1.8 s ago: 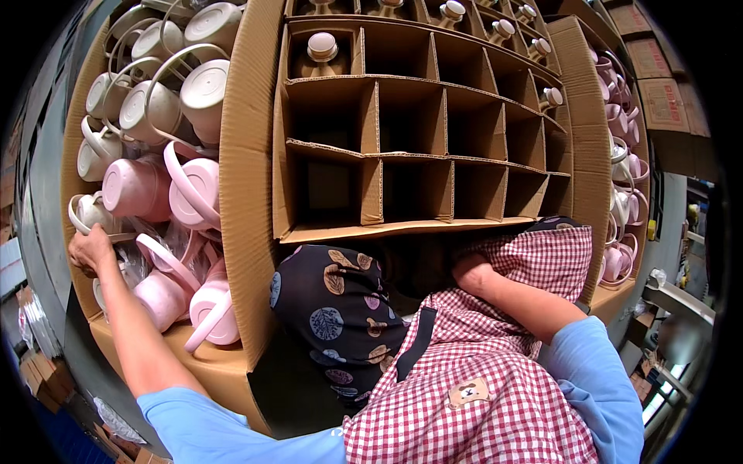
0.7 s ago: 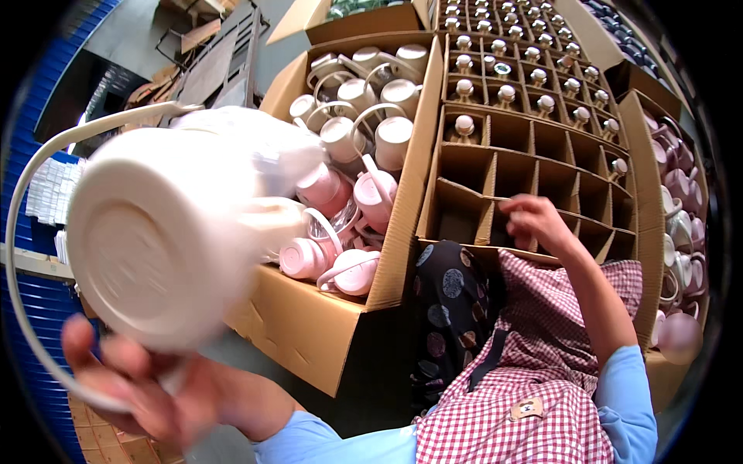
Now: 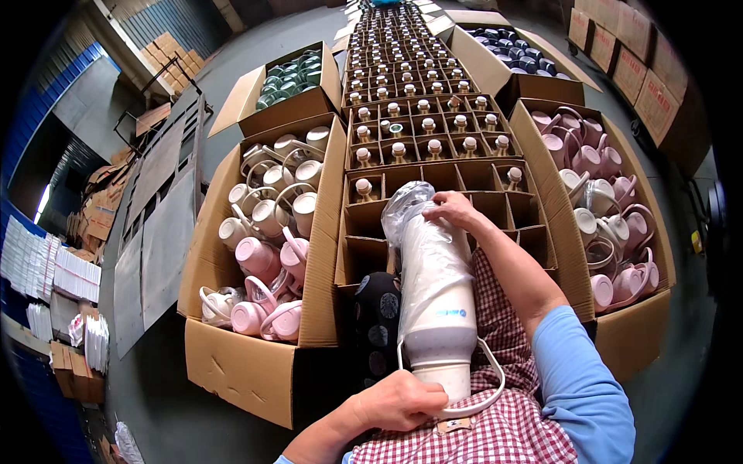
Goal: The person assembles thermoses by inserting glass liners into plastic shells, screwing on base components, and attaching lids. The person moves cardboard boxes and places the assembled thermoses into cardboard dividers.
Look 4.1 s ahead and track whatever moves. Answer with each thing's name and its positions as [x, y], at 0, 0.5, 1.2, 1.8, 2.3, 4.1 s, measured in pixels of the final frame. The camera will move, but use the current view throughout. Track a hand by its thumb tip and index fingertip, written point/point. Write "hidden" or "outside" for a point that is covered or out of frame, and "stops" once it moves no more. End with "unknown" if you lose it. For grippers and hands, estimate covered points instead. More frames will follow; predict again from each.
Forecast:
cream thermos shell with handle: [439, 304] [460, 281] [447, 260] [408, 248] [423, 231] [416, 244]
clear plastic bag: [420, 232] [502, 82] [527, 202] stops
grey thermos base ring: [427, 220] [468, 196] [420, 185] [395, 189] [400, 174] [294, 189]
silver glass liner: [513, 179] [513, 179] [513, 179] [513, 179] [513, 179] [400, 179]
left hand: [425, 415]/[432, 408] [445, 397]/[435, 383] [420, 304]/[424, 281] [307, 165]/[335, 129] [343, 218]/[371, 161] [341, 175]/[360, 186]
right hand: [423, 214]/[428, 207] [560, 11]/[560, 5] [415, 183]/[419, 185] [479, 144]/[413, 105] [449, 119]/[383, 122] [421, 187]/[389, 170]

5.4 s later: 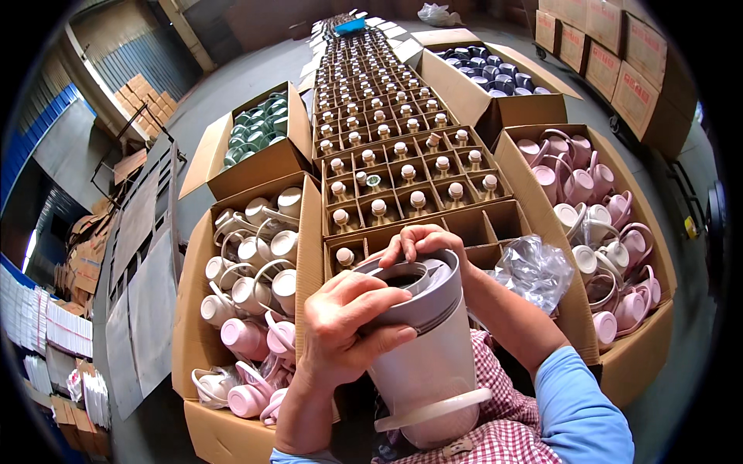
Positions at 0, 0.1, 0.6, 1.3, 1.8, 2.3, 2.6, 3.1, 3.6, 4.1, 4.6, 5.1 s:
cream thermos shell with handle: [427, 374] [427, 375] [433, 371] [430, 365] [418, 368] [417, 371] [415, 372] [432, 378] [428, 376] [418, 395] [423, 429] [425, 381]
clear plastic bag: [531, 275] [531, 275] [531, 275] [531, 275] [531, 275] [531, 275] [531, 275] [531, 275] [531, 275] [531, 275] [531, 275] [516, 282]
grey thermos base ring: [412, 288] [413, 288] [426, 279] [427, 278] [411, 294] [404, 296] [401, 298] [430, 276] [418, 283] [384, 355] [403, 416] [407, 316]
left hand: [413, 338]/[404, 298] [417, 337]/[405, 300] [426, 310]/[411, 291] [428, 307]/[420, 292] [404, 324]/[401, 301] [396, 329]/[390, 295] [377, 331]/[382, 307] [445, 301]/[439, 276] [444, 313]/[444, 289] [402, 329]/[407, 323] [372, 358]/[374, 352] [381, 290]/[380, 284]
right hand: [425, 245]/[412, 258] [426, 246]/[413, 260] [435, 211]/[387, 224] [453, 208]/[373, 229] [469, 225]/[386, 236] [477, 213]/[396, 223] [470, 235]/[390, 236] [443, 202]/[366, 223] [423, 209]/[394, 231] [418, 351]/[380, 340] [399, 402]/[382, 384] [441, 268]/[440, 270]

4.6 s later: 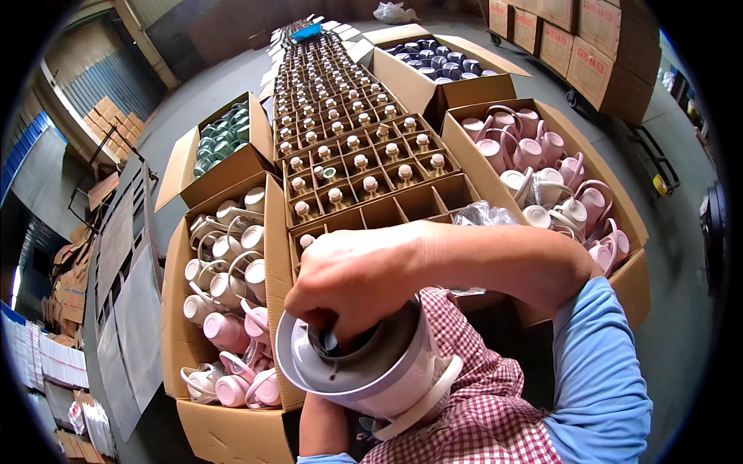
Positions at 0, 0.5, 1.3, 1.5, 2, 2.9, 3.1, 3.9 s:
cream thermos shell with handle: [397, 392] [391, 343] [397, 329] [371, 330] [314, 324] [177, 347] [187, 326] [197, 342]
clear plastic bag: [482, 220] [459, 238] [378, 205] [337, 224] [297, 307] [169, 365] [193, 346] [183, 353]
grey thermos base ring: [348, 346] [364, 282] [373, 259] [323, 257] hidden hidden hidden hidden
left hand: [337, 325]/[338, 319] [337, 261]/[336, 256] [330, 313]/[344, 304] [315, 325]/[326, 316] [376, 362]/[372, 350] [205, 352]/[205, 355] [200, 347]/[203, 351] [172, 364]/[175, 365]
right hand: [341, 331]/[325, 316] [389, 236]/[390, 238] [453, 381]/[431, 365] [495, 381]/[478, 366] [418, 362]/[420, 352] [185, 369]/[168, 357] [240, 346]/[234, 343] [277, 356]/[278, 354]

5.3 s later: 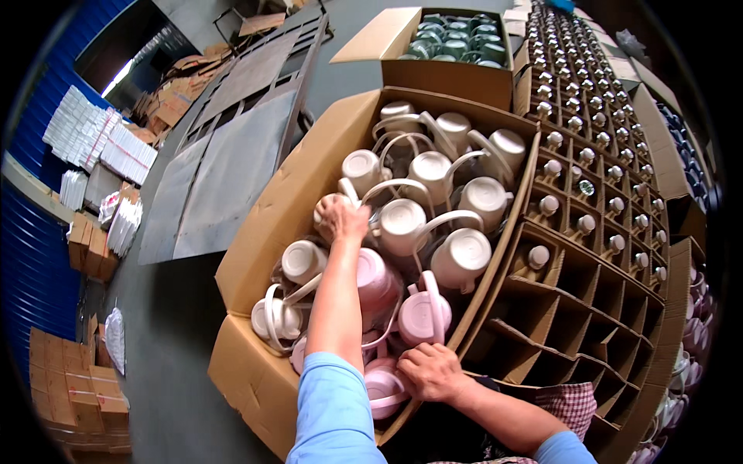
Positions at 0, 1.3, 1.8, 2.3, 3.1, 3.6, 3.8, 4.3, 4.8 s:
cream thermos shell with handle: [334, 218] [554, 421] [564, 419] [548, 429] [557, 438] [527, 424] stops
grey thermos base ring: hidden [626, 362] [633, 361] [599, 396] [608, 380] [625, 389] [563, 237] [575, 211] [467, 237]
silver glass liner: [535, 260] [535, 260] [535, 260] [535, 260] [535, 260] [535, 260] [535, 260] [523, 259] [513, 259]
left hand: [363, 206]/[341, 201] outside outside/[589, 445] [561, 300]/[602, 295] [579, 385]/[628, 303] [629, 402]/[623, 361] [526, 154]/[535, 169] [603, 275]/[584, 188] [430, 230]/[434, 212]

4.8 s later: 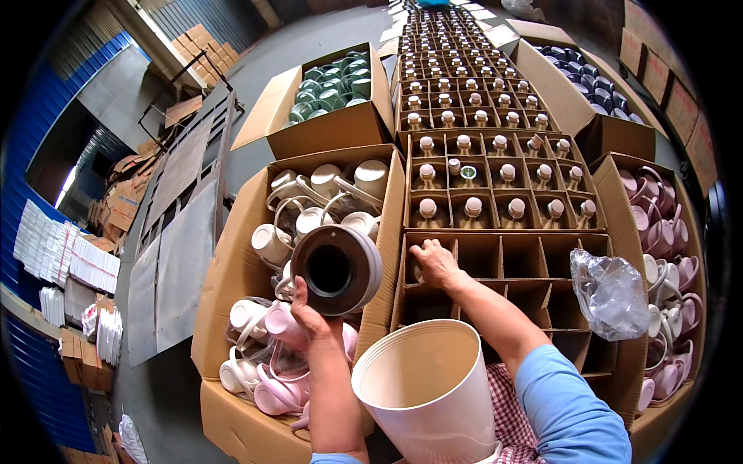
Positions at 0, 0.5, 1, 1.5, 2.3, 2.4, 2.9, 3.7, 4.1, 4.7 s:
cream thermos shell with handle: [427, 394] [433, 427] [488, 459] [506, 452] [497, 432] [497, 432] [493, 425] [511, 418] [507, 421] [513, 432]
grey thermos base ring: [336, 270] [282, 279] [295, 388] [330, 337] [365, 275] [368, 274] [400, 311] [534, 334] [529, 340] [545, 362]
silver glass liner: [419, 267] [375, 300] [491, 346] [501, 359] [503, 380] [501, 379] [502, 375] hidden hidden hidden
left hand: [296, 277]/[306, 260] [325, 256]/[356, 218] [374, 362]/[411, 370] [428, 360]/[444, 364] [316, 289]/[322, 263] [322, 289]/[326, 263] [352, 385]/[319, 308] [528, 395]/[539, 358] [517, 397]/[527, 361] [517, 393]/[523, 347]
right hand: [425, 267]/[414, 250] [452, 354]/[372, 329] [535, 267]/[485, 247] [490, 365]/[499, 312] [543, 384]/[481, 366] [545, 385]/[479, 370] [511, 359]/[492, 332] [554, 274]/[535, 301] [542, 276]/[529, 303] [583, 236]/[533, 239]

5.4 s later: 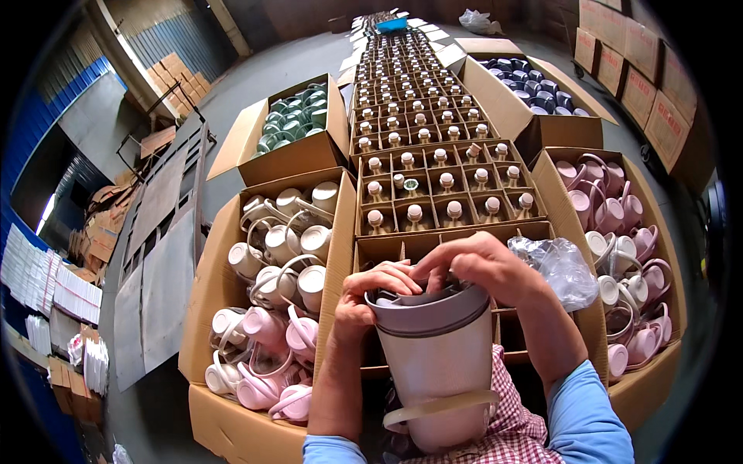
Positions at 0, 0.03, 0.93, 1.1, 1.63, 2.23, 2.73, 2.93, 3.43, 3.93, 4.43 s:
cream thermos shell with handle: [438, 371] [435, 372] [441, 374] [434, 373] [453, 379] [456, 385] [505, 381] [518, 393] [525, 417] [457, 377] [455, 400]
grey thermos base ring: [430, 305] [427, 304] [436, 297] [425, 295] [453, 302] [460, 306] [542, 295] [569, 328] [588, 350] [453, 297] [453, 336]
left hand: [368, 324]/[410, 293] [366, 325]/[408, 292] [380, 302]/[414, 292] [365, 261]/[414, 276] [401, 273]/[433, 292] [412, 279]/[441, 297] [472, 312]/[483, 319] [498, 327]/[495, 340] [515, 350]/[505, 358] [392, 310]/[412, 300] [419, 357]/[433, 340]
right hand: [458, 253]/[425, 267] [471, 238]/[430, 259] [480, 222]/[440, 257] [474, 233]/[438, 262] [436, 173]/[454, 220] [470, 146]/[487, 197] [608, 176]/[600, 224] [604, 238]/[606, 284] [635, 94]/[652, 149] [502, 223]/[460, 247] [516, 264]/[465, 298]

